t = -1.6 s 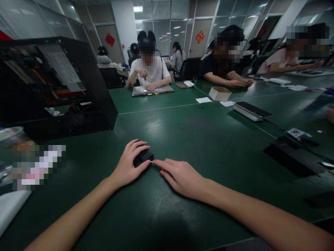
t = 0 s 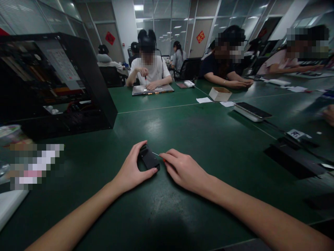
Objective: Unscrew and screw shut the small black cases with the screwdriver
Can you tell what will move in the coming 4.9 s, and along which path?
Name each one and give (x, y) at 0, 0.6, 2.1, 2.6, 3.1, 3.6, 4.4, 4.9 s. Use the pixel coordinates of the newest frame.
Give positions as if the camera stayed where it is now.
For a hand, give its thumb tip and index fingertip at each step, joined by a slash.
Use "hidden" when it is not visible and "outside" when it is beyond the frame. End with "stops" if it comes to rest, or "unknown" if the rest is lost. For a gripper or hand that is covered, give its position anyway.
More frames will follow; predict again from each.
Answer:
orange and black screwdriver: (166, 160) (165, 162) (168, 154) (169, 152) (159, 174) stops
small black case with green circuit board: (150, 161) (151, 161) (152, 162) (152, 163) (149, 162) (151, 163) (157, 167) (250, 129)
flat black case lid: (149, 158) (151, 158) (153, 159) (153, 160) (149, 159) (131, 155) (140, 155) (141, 150)
left hand: (155, 168)/(148, 142) (157, 169)/(149, 143) (159, 172)/(151, 145) (159, 172)/(152, 146) (155, 166)/(150, 145) (127, 145)/(142, 152) (142, 154)/(142, 152) (138, 147)/(139, 145)
right hand: (167, 163)/(158, 158) (167, 165)/(160, 158) (168, 156)/(165, 153) (163, 163)/(159, 156) (160, 173)/(153, 159) (156, 182)/(149, 171) (161, 171)/(156, 155) (249, 128)/(254, 118)

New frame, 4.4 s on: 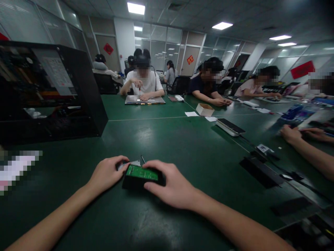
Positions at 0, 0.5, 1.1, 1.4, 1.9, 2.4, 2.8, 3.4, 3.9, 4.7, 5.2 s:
orange and black screwdriver: (145, 165) (145, 165) (145, 165) (145, 165) (145, 165) (145, 165) (145, 165) (145, 165) (145, 165) (145, 165) (143, 188)
small black case with green circuit board: (143, 178) (229, 143) stops
flat black case lid: (128, 165) (130, 160) (146, 169) (145, 171) (226, 127) (233, 139) (231, 139) (229, 139) (229, 139) (230, 139) (232, 142)
small black case with green circuit board: (260, 172) (260, 172) (260, 172) (260, 172) (260, 172) (260, 172) (260, 172) (260, 172) (260, 172) (249, 178) (243, 181)
flat black case lid: (263, 168) (263, 168) (263, 168) (263, 168) (263, 168) (263, 168) (263, 168) (263, 168) (263, 168) (251, 172) (245, 175)
left hand: (130, 164)/(130, 163) (127, 157)/(128, 155) (140, 168)/(140, 161) (141, 172)/(143, 172) (144, 185)/(150, 183) (143, 185)/(150, 185) (143, 185)/(150, 186) (143, 185)/(151, 187) (143, 186)/(151, 187) (143, 186)/(151, 187) (142, 188)/(149, 184)
right hand: (148, 182)/(143, 166) (228, 142)/(232, 134) (159, 151)/(154, 149) (149, 169)/(141, 175) (221, 131)/(222, 128) (230, 140)/(233, 139) (230, 140)/(231, 139) (226, 139)/(230, 137) unknown

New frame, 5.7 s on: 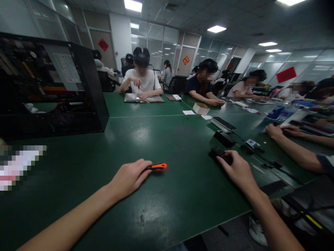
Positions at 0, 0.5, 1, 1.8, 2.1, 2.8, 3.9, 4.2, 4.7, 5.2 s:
orange and black screwdriver: (150, 167) (137, 151) (145, 154) (161, 148) (169, 160) (159, 158) (166, 167) (167, 165) stops
small black case with green circuit board: (222, 157) (143, 166) (149, 167) (148, 169) (148, 168) (147, 168) (150, 174) (151, 172) (152, 174) (148, 165)
flat black case lid: (223, 153) (144, 163) (149, 164) (148, 165) (148, 165) (148, 165) (152, 171) (152, 169) (152, 171) (149, 162)
left hand: (149, 171)/(153, 167) (141, 158)/(142, 149) (145, 161)/(148, 154) (139, 163)/(141, 156) (139, 160)/(144, 160) (140, 157)/(145, 159) (144, 156)/(145, 161) (158, 178)/(153, 158) (159, 185)/(152, 157) (155, 174)/(146, 150)
right hand: (217, 156)/(222, 154) (145, 177)/(144, 166) (151, 155)/(149, 151) (170, 136)/(164, 144) (159, 143)/(158, 151) (150, 161)/(150, 160) (153, 178)/(162, 171) (154, 174)/(157, 170) (153, 171)/(158, 170) (150, 164)/(157, 166)

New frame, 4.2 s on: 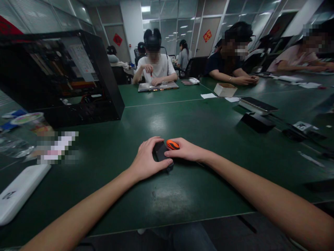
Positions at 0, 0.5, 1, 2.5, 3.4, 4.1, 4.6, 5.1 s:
orange and black screwdriver: (178, 148) (179, 148) (179, 147) hidden (168, 128) (164, 122) (160, 121) (158, 121)
small black case with green circuit board: (162, 155) (163, 156) (160, 148) (159, 145) stops
flat black case lid: (163, 152) (163, 153) (160, 145) (159, 143) stops
left hand: (169, 160)/(164, 141) (170, 167)/(163, 140) (166, 157)/(158, 135) (166, 151)/(160, 132) stops
right hand: (164, 155)/(168, 153) (163, 153)/(169, 153) (160, 147)/(168, 149) (147, 103)/(161, 115) (169, 126)/(163, 128) (162, 122)/(149, 120) (156, 119)/(152, 116) (157, 116)/(148, 114)

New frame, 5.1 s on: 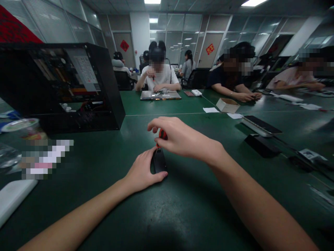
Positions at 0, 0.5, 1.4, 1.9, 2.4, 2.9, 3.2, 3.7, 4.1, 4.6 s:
orange and black screwdriver: (160, 142) (160, 149) (156, 153) (181, 168) (175, 169) (174, 170) (171, 176) (171, 172) (172, 174) (174, 177)
small black case with green circuit board: (159, 163) (159, 164) (158, 168) (156, 173) stops
flat black case lid: (159, 160) (159, 162) (157, 166) stops
left hand: (166, 173)/(160, 148) (165, 172)/(161, 152) (165, 174)/(163, 151) (166, 185)/(159, 167) (166, 184)/(160, 167) (161, 176)/(160, 168) (161, 175)/(160, 167) (162, 174)/(158, 167) (166, 182)/(156, 167) (168, 182)/(159, 167)
right hand: (159, 138)/(151, 134) (161, 148)/(153, 149) (153, 155)/(152, 157) (185, 164)/(188, 170) (179, 167)/(185, 173) (179, 170)/(184, 175) (183, 190)/(180, 191) (180, 176)/(179, 185) (179, 182)/(174, 184) (170, 180)/(170, 178)

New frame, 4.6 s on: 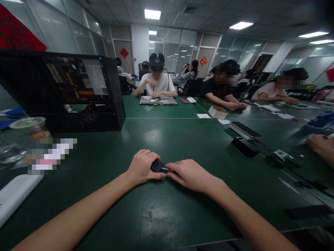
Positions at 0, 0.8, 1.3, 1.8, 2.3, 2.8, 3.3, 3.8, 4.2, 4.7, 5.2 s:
orange and black screwdriver: (172, 171) (173, 161) (173, 159) (178, 157) (179, 159) (182, 160) (176, 164) (174, 162) (173, 162) (173, 161) (171, 158)
small black case with green circuit board: (157, 167) (154, 160) (159, 162) (158, 161) (159, 163) (159, 167) (160, 167) (160, 166) (160, 165) (158, 165) (157, 165)
flat black case lid: (157, 164) (154, 158) (160, 159) (159, 158) (159, 161) (159, 165) (161, 165) (160, 163) (160, 163) (159, 162) (153, 145)
left hand: (166, 176)/(158, 163) (159, 165)/(157, 146) (163, 167)/(161, 149) (162, 165)/(158, 155) (162, 167)/(159, 157) (162, 173)/(160, 161) (162, 174)/(160, 161) (162, 172)/(160, 160) (162, 171)/(160, 159) (162, 168)/(159, 157) (153, 146)/(152, 149)
right hand: (169, 174)/(168, 172) (170, 163)/(167, 160) (174, 162)/(168, 159) (179, 160)/(173, 157) (180, 161)/(174, 160) (184, 163)/(179, 163) (174, 165)/(168, 164) (173, 163)/(167, 161) stops

